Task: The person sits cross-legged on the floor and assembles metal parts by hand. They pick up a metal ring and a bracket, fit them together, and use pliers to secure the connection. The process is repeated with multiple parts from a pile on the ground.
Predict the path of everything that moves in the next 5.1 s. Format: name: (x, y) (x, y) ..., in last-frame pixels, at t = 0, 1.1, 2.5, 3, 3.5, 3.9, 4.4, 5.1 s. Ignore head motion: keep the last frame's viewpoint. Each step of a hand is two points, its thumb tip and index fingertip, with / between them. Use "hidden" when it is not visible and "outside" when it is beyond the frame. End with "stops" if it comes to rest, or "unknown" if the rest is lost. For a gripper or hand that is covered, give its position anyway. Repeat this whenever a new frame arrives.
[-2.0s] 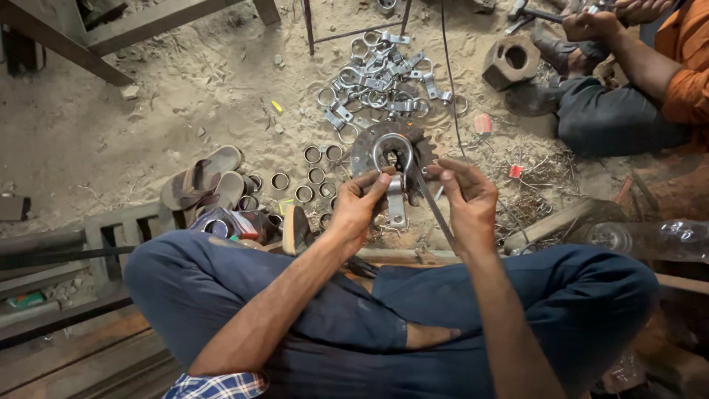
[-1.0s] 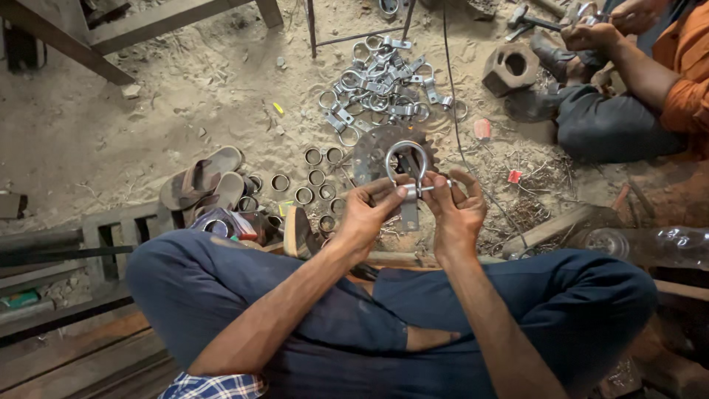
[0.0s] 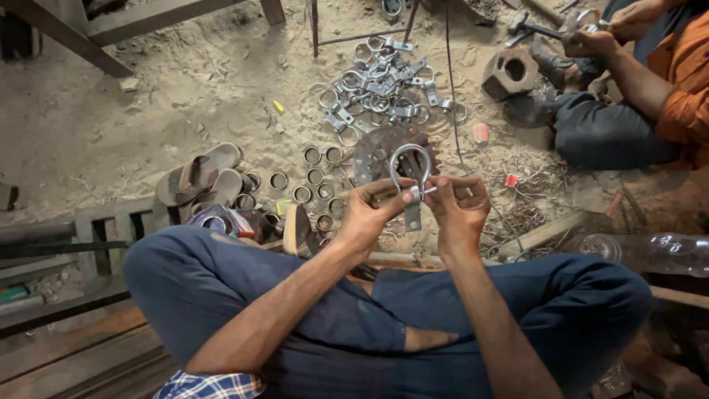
silver ring clamp with bracket: (411, 186) (397, 176) (396, 172) (399, 172) (386, 180) (365, 174) (375, 177) (383, 184)
small silver bolt: (429, 191) (418, 176) hidden hidden hidden hidden hidden hidden
left hand: (410, 197)/(413, 183) (404, 187)/(392, 164) (398, 180)/(397, 173) (400, 181)/(399, 170) (408, 189)/(403, 173) (384, 170)/(371, 177) (381, 168)/(384, 177) (386, 171)/(372, 156)
right hand: (445, 178)/(450, 181) (396, 205)/(424, 167) (402, 203)/(409, 170) (404, 202)/(409, 174) (406, 205)/(403, 184) (438, 180)/(437, 155) (437, 189)/(427, 170) (412, 199)/(410, 184)

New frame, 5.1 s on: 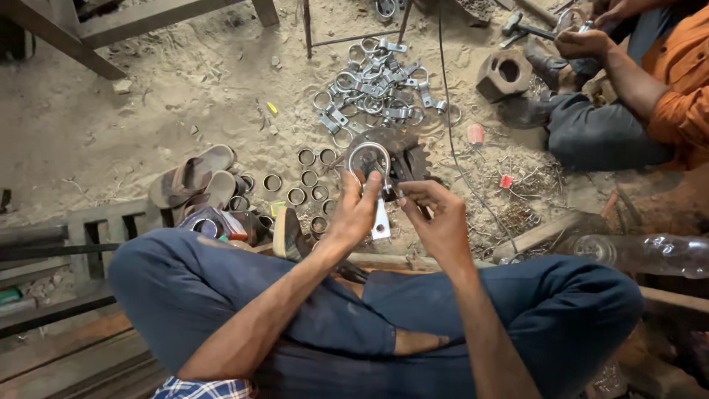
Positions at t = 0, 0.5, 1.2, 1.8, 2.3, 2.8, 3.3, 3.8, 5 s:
silver ring clamp with bracket: (373, 186) (379, 190) (386, 191) (390, 194) (388, 193) (388, 190) stops
left hand: (375, 173)/(362, 158) (381, 181)/(371, 180) (390, 187)/(377, 185) (392, 188)/(380, 186) (391, 188)/(380, 183) (392, 186)/(385, 176) (392, 187)/(384, 178) (393, 194)/(377, 192) (391, 182)/(378, 178)
right hand: (402, 201)/(400, 186) (397, 203)/(397, 191) (401, 200)/(403, 198) (412, 202)/(406, 208) (407, 202)/(410, 205) (407, 198)/(414, 203) (404, 197)/(408, 206) (407, 197)/(401, 217) (402, 197)/(405, 203)

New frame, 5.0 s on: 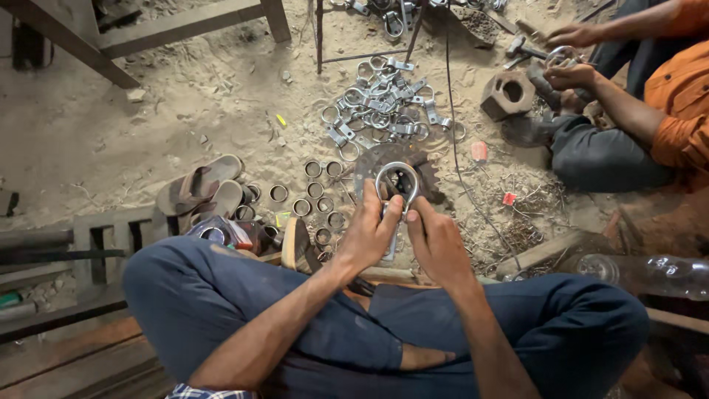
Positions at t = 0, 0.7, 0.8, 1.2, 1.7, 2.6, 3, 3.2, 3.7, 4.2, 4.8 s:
silver ring clamp with bracket: (395, 202) (393, 213) (394, 211) (377, 188) (369, 188) (387, 207) (393, 212) (392, 213) (386, 206) (354, 182) (374, 184)
small flat wrench: hidden hidden hidden hidden (398, 199) (428, 219) (425, 218) (424, 218) (417, 212) (390, 213) (392, 223)
left hand: (398, 197)/(386, 192) (393, 207)/(385, 203) (398, 207)/(385, 199) (370, 181)/(358, 165) (361, 178)/(369, 182) (387, 189)/(382, 218) (396, 197)/(396, 209) (396, 196)/(397, 208) (382, 192)/(385, 210) (354, 176)/(353, 170) (385, 178)/(362, 173)
right hand: (409, 212)/(411, 218) (409, 214)/(404, 219) (411, 215)/(401, 219) (402, 208)/(406, 197) (406, 214)/(410, 209) (449, 214)/(440, 214) (448, 214)/(437, 211) (444, 214)/(434, 210) (434, 210)/(428, 207) (406, 217)/(396, 218) (393, 238)/(382, 252)

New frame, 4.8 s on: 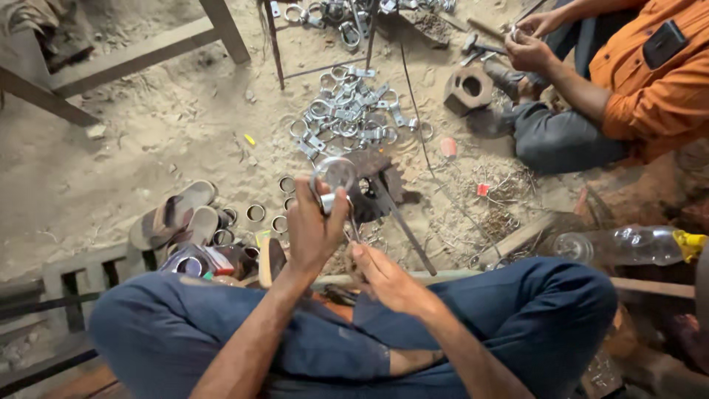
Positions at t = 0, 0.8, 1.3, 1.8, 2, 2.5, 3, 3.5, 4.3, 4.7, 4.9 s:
silver ring clamp with bracket: (331, 197) (284, 184) (289, 187) (286, 184) (254, 182) (309, 180) (353, 200) (342, 200) (314, 186) (296, 183) (298, 180)
small flat wrench: (356, 233) (334, 257) (327, 269) (345, 244) hidden hidden hidden hidden hidden hidden hidden
black-handled pliers: (339, 295) hidden hidden hidden hidden (399, 235) (368, 221) (329, 233) (373, 218) (360, 225) (355, 227)
left hand: (341, 190)/(318, 187) (280, 172)/(279, 173) (284, 175)/(285, 178) (277, 170)/(282, 175) (242, 166)/(265, 172) (317, 190)/(320, 170) (380, 236)/(380, 204) (337, 244)/(362, 215) (297, 178)/(318, 166) (281, 172)/(303, 164) (288, 169)/(303, 158)
right hand: (358, 248)/(351, 263) (344, 281)/(346, 271) (338, 286)/(343, 274) (354, 260)/(363, 252) (348, 247)/(357, 240) (458, 198)/(446, 200) (429, 200)/(414, 207) (389, 232)/(379, 243) (403, 236)/(384, 237) (388, 246)/(369, 249) (385, 245)/(370, 251)

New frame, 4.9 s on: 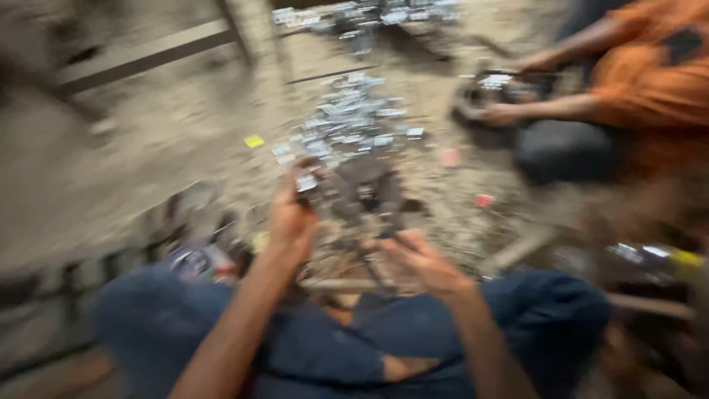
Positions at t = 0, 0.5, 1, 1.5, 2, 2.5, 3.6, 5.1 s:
silver ring clamp with bracket: (302, 180) (311, 176) (317, 180) (315, 180) (320, 180) (318, 181) (316, 176) (318, 145)
black-handled pliers: (357, 227) (353, 227) (349, 226) (348, 228) (348, 232) (347, 234) (340, 232) (330, 206)
left hand: (293, 168)/(308, 159) (302, 171)/(316, 161) (307, 175)/(324, 166) (304, 174)/(328, 168) (308, 177)/(328, 174) (309, 177)/(326, 177) (306, 180)/(314, 167) (345, 207)/(349, 204)
right hand: (386, 245)/(370, 251) (387, 238)/(366, 253) (385, 233)/(391, 255) (379, 232)/(358, 246) (361, 236)/(351, 254) (363, 251)/(361, 256) (358, 263)/(346, 255) (384, 243)/(388, 238)

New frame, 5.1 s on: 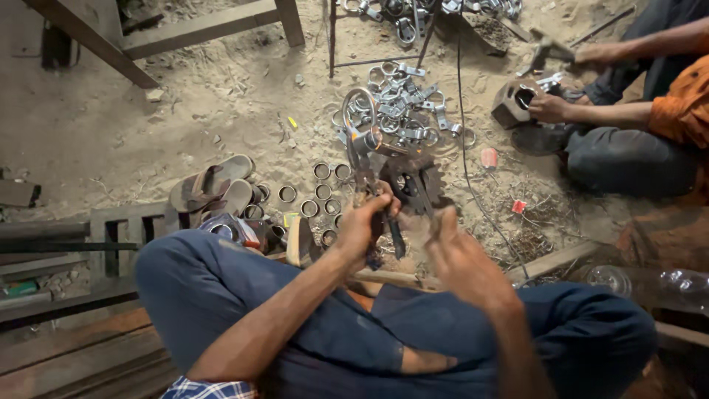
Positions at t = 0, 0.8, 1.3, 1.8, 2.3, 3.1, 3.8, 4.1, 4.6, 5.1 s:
silver ring clamp with bracket: (366, 131) (449, 182) (462, 197) (450, 197) (441, 184) (420, 175) (435, 175) (403, 164) (448, 205) (447, 219)
small flat wrench: (430, 211) (479, 197) (487, 205) (476, 207) (466, 200) (434, 205) (442, 208) (430, 198) (487, 200) (484, 214)
black-handled pliers: (370, 194) (409, 234) (407, 243) (405, 239) (404, 230) (392, 209) (396, 206) (380, 211) (394, 227) (390, 235)
left hand: (386, 196)/(390, 194) (400, 257)/(425, 249) (396, 255)/(423, 258) (396, 261)/(420, 257) (397, 252)/(418, 240) (398, 226)/(403, 203) (392, 214)/(389, 189) (392, 219)/(399, 210) (385, 251)/(400, 254) (377, 254)/(393, 253)
right hand: (421, 238)/(425, 234) (487, 206)/(489, 194) (494, 213)/(494, 198) (485, 215)/(485, 202) (473, 208)/(479, 196) (433, 212)/(431, 216) (444, 213)/(432, 222) (440, 214)/(431, 207) (498, 206)/(495, 192) (491, 216)/(484, 198)

